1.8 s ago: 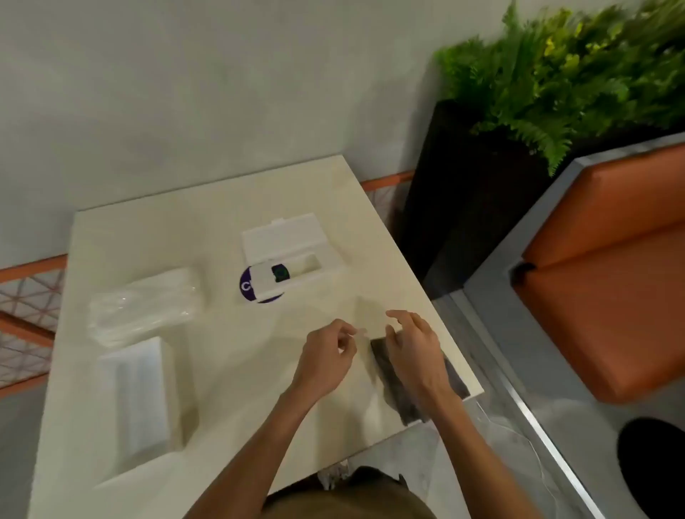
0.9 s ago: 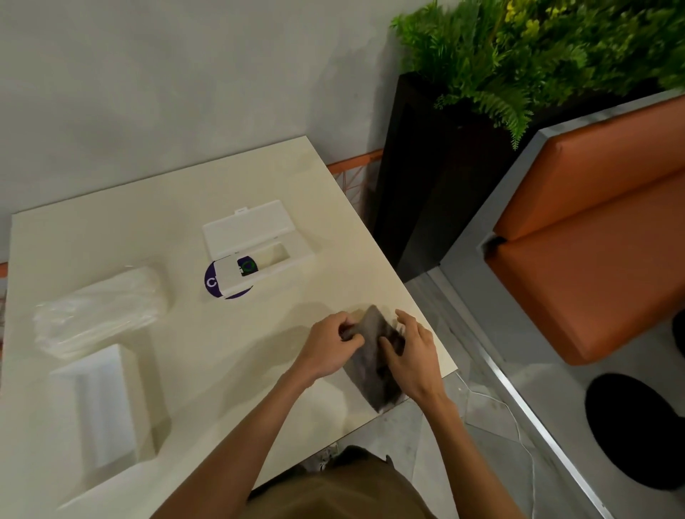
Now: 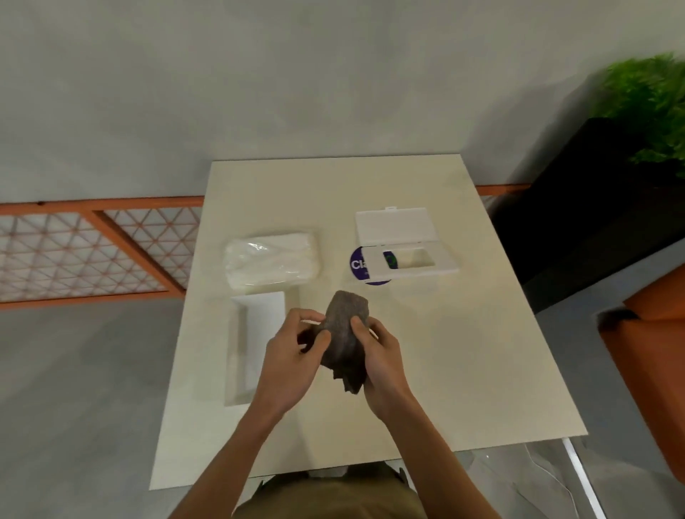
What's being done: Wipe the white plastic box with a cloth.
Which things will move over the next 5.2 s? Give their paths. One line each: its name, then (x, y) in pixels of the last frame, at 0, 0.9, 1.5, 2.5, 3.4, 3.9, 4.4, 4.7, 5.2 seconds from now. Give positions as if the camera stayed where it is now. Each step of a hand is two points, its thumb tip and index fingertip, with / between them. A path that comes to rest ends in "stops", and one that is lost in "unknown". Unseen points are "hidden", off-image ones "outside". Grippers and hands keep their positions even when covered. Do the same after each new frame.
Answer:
gray cloth: (342, 337) (332, 391) (333, 403) (244, 362) (171, 368) (178, 369) (202, 354) (214, 347) (222, 348)
white plastic box: (255, 342) (255, 342) (245, 346) (233, 342) (248, 326) (242, 327) (241, 329) (244, 324) (247, 324)
left hand: (325, 331)/(323, 318) (290, 405)/(283, 398) (237, 392)/(241, 391) (167, 369)/(173, 379) (199, 393)/(174, 364) (199, 392)/(182, 357) (206, 392)/(179, 347) (206, 389)/(184, 353) (205, 391)/(184, 354)
right hand: (354, 318)/(350, 323) (343, 365)/(347, 363) (342, 377)/(344, 371) (237, 338)/(262, 308) (161, 376)/(166, 353) (172, 384)/(174, 362) (203, 371)/(190, 348) (223, 362)/(203, 341) (225, 368)/(207, 341)

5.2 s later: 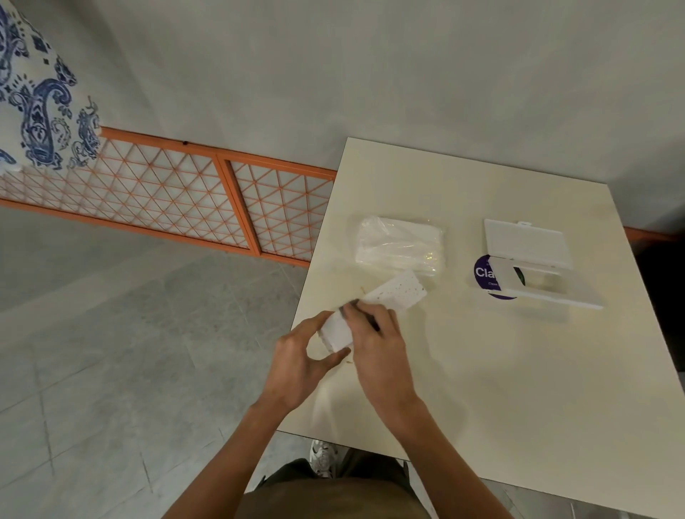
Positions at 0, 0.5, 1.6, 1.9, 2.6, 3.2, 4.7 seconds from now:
gray cloth: (367, 317) (355, 323) (393, 323) (436, 294) (417, 277) (406, 281) (401, 289)
white plastic box: (380, 301) (378, 303) (373, 311) (400, 300) (395, 300) (388, 302) (382, 306)
left hand: (348, 353)/(332, 312) (350, 352)/(337, 313) (360, 357)/(334, 301) (391, 332)/(370, 281) (384, 326)/(372, 286) stops
right hand: (359, 337)/(352, 306) (355, 341)/(341, 314) (391, 306)/(387, 290) (440, 276)/(433, 264) (433, 307)/(418, 272) (426, 307)/(414, 281) (410, 313)/(399, 284)

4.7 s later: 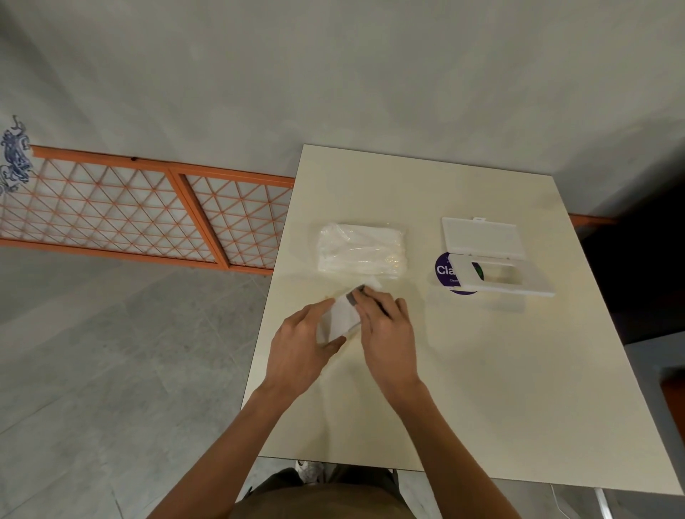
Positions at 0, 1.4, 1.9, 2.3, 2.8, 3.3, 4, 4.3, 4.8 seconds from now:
gray cloth: (362, 296) (346, 305) (392, 321) (376, 320) (361, 298) (384, 283) (349, 299) (344, 305) (356, 296)
white plastic box: (342, 316) (354, 307) (354, 308) (348, 319) (339, 334) (348, 311) (335, 321) stops
left hand: (343, 338)/(330, 297) (347, 337)/(332, 296) (360, 329)/(334, 290) (379, 331)/(380, 288) (354, 290)/(344, 284) (349, 330)/(329, 294) (337, 346)/(321, 307) stops
right hand: (373, 319)/(360, 291) (360, 314)/(349, 296) (410, 285)/(405, 272) (386, 338)/(384, 288) (373, 290)/(366, 288) (387, 279)/(387, 262) (364, 314)/(346, 292) (353, 325)/(344, 298) (367, 311)/(357, 287)

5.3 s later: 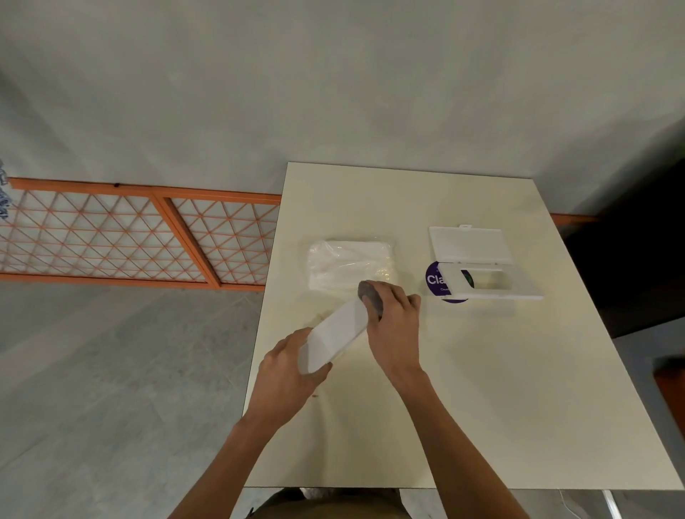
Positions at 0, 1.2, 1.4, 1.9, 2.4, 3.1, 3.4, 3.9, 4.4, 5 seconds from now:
gray cloth: (370, 296) (412, 309) (390, 304) (344, 311) (330, 306) (327, 307) (320, 317) (338, 301) (320, 316) (346, 305)
white plastic box: (336, 333) (353, 312) (338, 313) (318, 328) (315, 329) (313, 331) (308, 335) (318, 328) (308, 334) (323, 327)
left hand: (329, 362)/(309, 327) (363, 324)/(339, 276) (345, 332)/(323, 288) (332, 353)/(307, 306) (334, 343)/(313, 304) (334, 346)/(313, 306) (330, 349)/(312, 308) (333, 347)/(310, 308) (332, 348)/(314, 309) (333, 348)/(307, 308)
right hand: (374, 299)/(367, 286) (411, 296)/(410, 283) (389, 289)/(390, 273) (339, 314)/(338, 289) (345, 313)/(336, 287) (347, 317)/(328, 294) (336, 323)/(323, 297) (351, 318)/(340, 288) (331, 341)/(318, 304) (355, 315)/(343, 289)

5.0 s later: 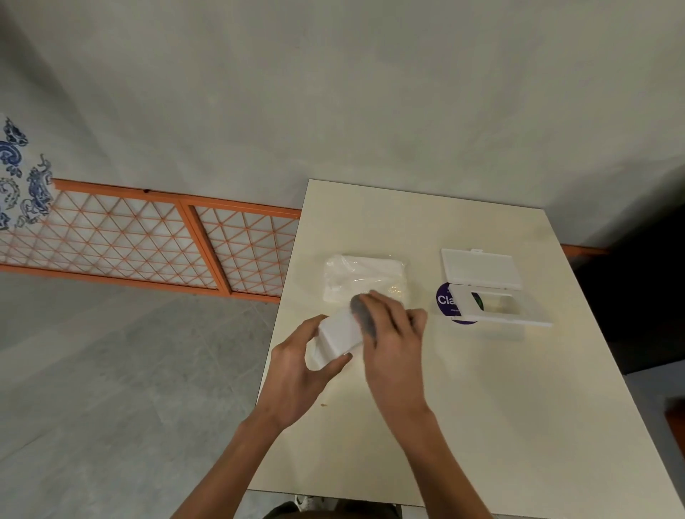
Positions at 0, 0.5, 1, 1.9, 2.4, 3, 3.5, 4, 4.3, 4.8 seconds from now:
gray cloth: (363, 316) (394, 305) (369, 306) (367, 308) (386, 299) (430, 330) (429, 334) (393, 338) (369, 340) (311, 349)
white plastic box: (339, 336) (356, 327) (352, 328) (350, 330) (358, 322) (382, 313) (380, 317) (336, 351) (328, 354) (336, 349)
left hand: (348, 356)/(326, 316) (370, 350)/(343, 293) (363, 345)/(350, 304) (364, 343)/(350, 300) (369, 339)/(354, 299) (408, 328)/(376, 276) (393, 323)/(374, 288) (327, 362)/(312, 324) (311, 382)/(294, 350) (311, 390)/(291, 349)
right hand: (370, 326)/(362, 301) (386, 295)/(389, 284) (380, 317)/(371, 298) (373, 312)/(369, 291) (385, 296)/(382, 287) (433, 309)/(425, 311) (433, 315)/(423, 318) (396, 317)/(388, 317) (366, 320)/(361, 315) (308, 348)/(308, 331)

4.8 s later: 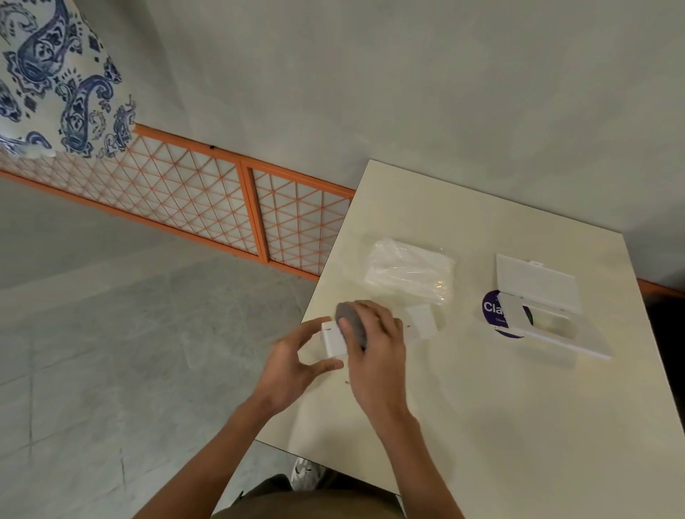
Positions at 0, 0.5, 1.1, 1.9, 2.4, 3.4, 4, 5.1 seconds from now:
gray cloth: (351, 323) (343, 332) (355, 327) (360, 337) (364, 337) (383, 331) (372, 341) (441, 323)
white plastic box: (375, 330) (387, 326) (379, 329) (400, 322) (398, 320) (382, 325) (390, 319) (388, 323)
left hand: (343, 363)/(329, 320) (342, 359)/(327, 321) (342, 358)/(332, 323) (360, 351)/(352, 317) (359, 351)/(351, 315) (361, 349)/(349, 310) (350, 359)/(351, 316) (355, 348)/(350, 301)
right hand: (348, 321)/(351, 305) (344, 335)/(345, 315) (354, 336)/(356, 311) (362, 346)/(360, 317) (367, 341)/(366, 318) (380, 330)/(381, 315) (377, 367)/(378, 324) (446, 317)/(449, 307)

